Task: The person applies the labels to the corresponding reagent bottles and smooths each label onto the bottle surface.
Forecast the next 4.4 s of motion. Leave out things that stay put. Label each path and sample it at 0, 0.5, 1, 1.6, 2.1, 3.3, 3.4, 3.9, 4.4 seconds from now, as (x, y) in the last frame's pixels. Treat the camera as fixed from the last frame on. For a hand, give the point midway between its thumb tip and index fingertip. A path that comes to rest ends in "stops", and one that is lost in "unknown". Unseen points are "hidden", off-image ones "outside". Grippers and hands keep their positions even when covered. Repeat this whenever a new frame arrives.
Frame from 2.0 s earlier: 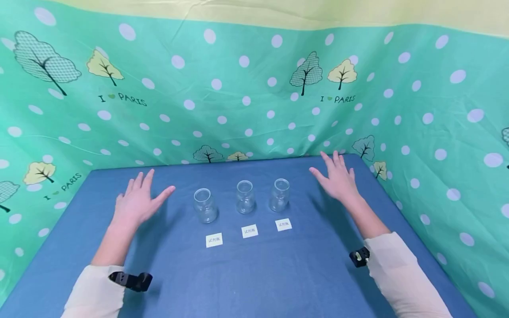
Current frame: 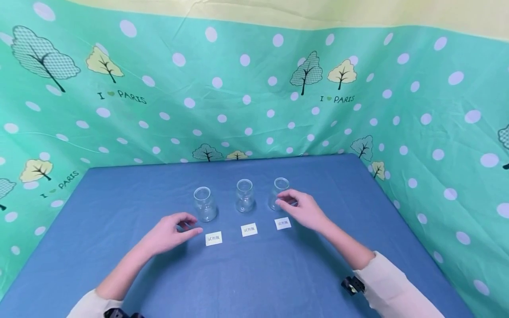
left hand: (195, 228) (201, 234) (201, 240) (201, 241) (201, 241) (199, 238) (199, 238) (199, 237) (203, 234)
right hand: (274, 201) (251, 213) (232, 223) (216, 236) (214, 238) (214, 238) (213, 238) (213, 237) (217, 231)

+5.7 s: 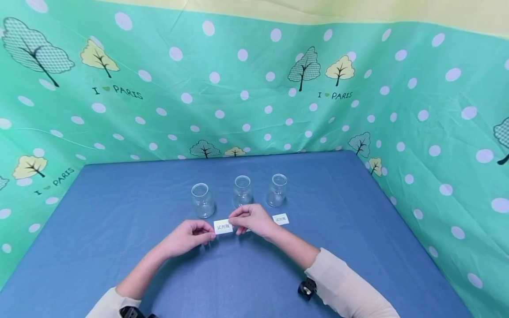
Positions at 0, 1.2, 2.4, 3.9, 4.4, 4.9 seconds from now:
white sticker label with handwriting: (223, 226) (224, 224) (224, 228) (228, 223) (230, 219) (233, 217)
left hand: (210, 240) (212, 236) (220, 235) (215, 234) (212, 234) (209, 235)
right hand: (225, 223) (227, 228) (222, 233) (232, 225) (235, 222) (238, 218)

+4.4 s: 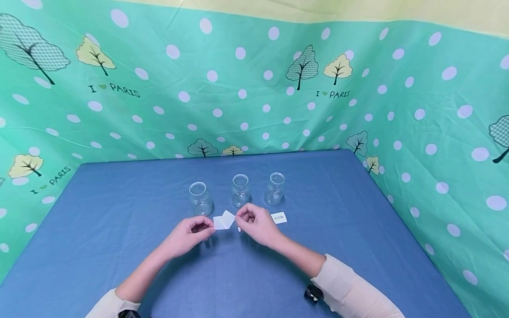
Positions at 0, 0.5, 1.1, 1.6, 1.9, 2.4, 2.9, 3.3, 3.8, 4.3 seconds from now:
glossy label backing paper: (220, 223) (218, 223) (213, 225) (208, 230) (208, 230) (207, 232) stops
left hand: (210, 233) (207, 234) (201, 236) (197, 240) (196, 241) (195, 242) (197, 234) (204, 230) (210, 230) (210, 230)

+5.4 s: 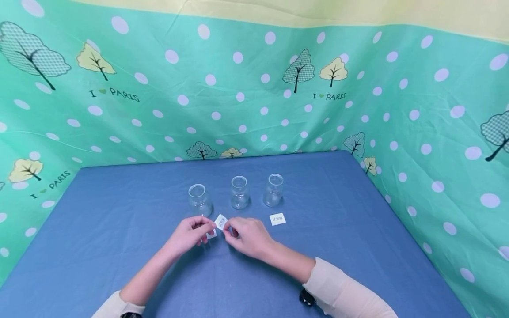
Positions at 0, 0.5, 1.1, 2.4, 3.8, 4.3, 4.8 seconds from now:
white sticker label with handwriting: (221, 222) (222, 222) (221, 224) (212, 219) (201, 213) stops
left hand: (210, 228) (210, 230) (210, 231) (201, 222) (189, 215) stops
right hand: (221, 234) (227, 223) (224, 220) (217, 220) (204, 215) stops

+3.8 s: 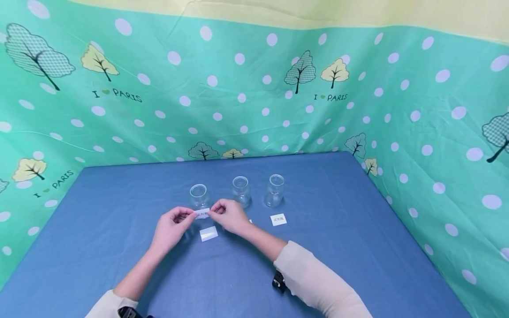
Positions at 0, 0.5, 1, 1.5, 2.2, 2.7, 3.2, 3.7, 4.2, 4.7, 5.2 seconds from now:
right hand: (205, 215) (204, 213) (205, 212) (204, 211) (204, 210) (204, 211) (204, 210) (205, 204) stops

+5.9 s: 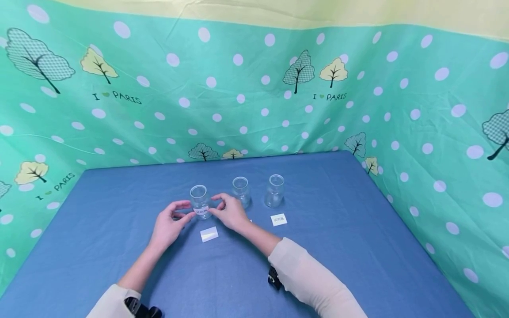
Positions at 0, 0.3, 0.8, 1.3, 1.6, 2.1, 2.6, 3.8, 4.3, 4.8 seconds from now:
left hand: (188, 209) (188, 209) (188, 209) (187, 208) (187, 209) (186, 217) (206, 229) (235, 232) stops
right hand: (206, 205) (205, 205) (205, 205) (204, 205) (205, 205) (212, 210) (234, 218) (247, 226) stops

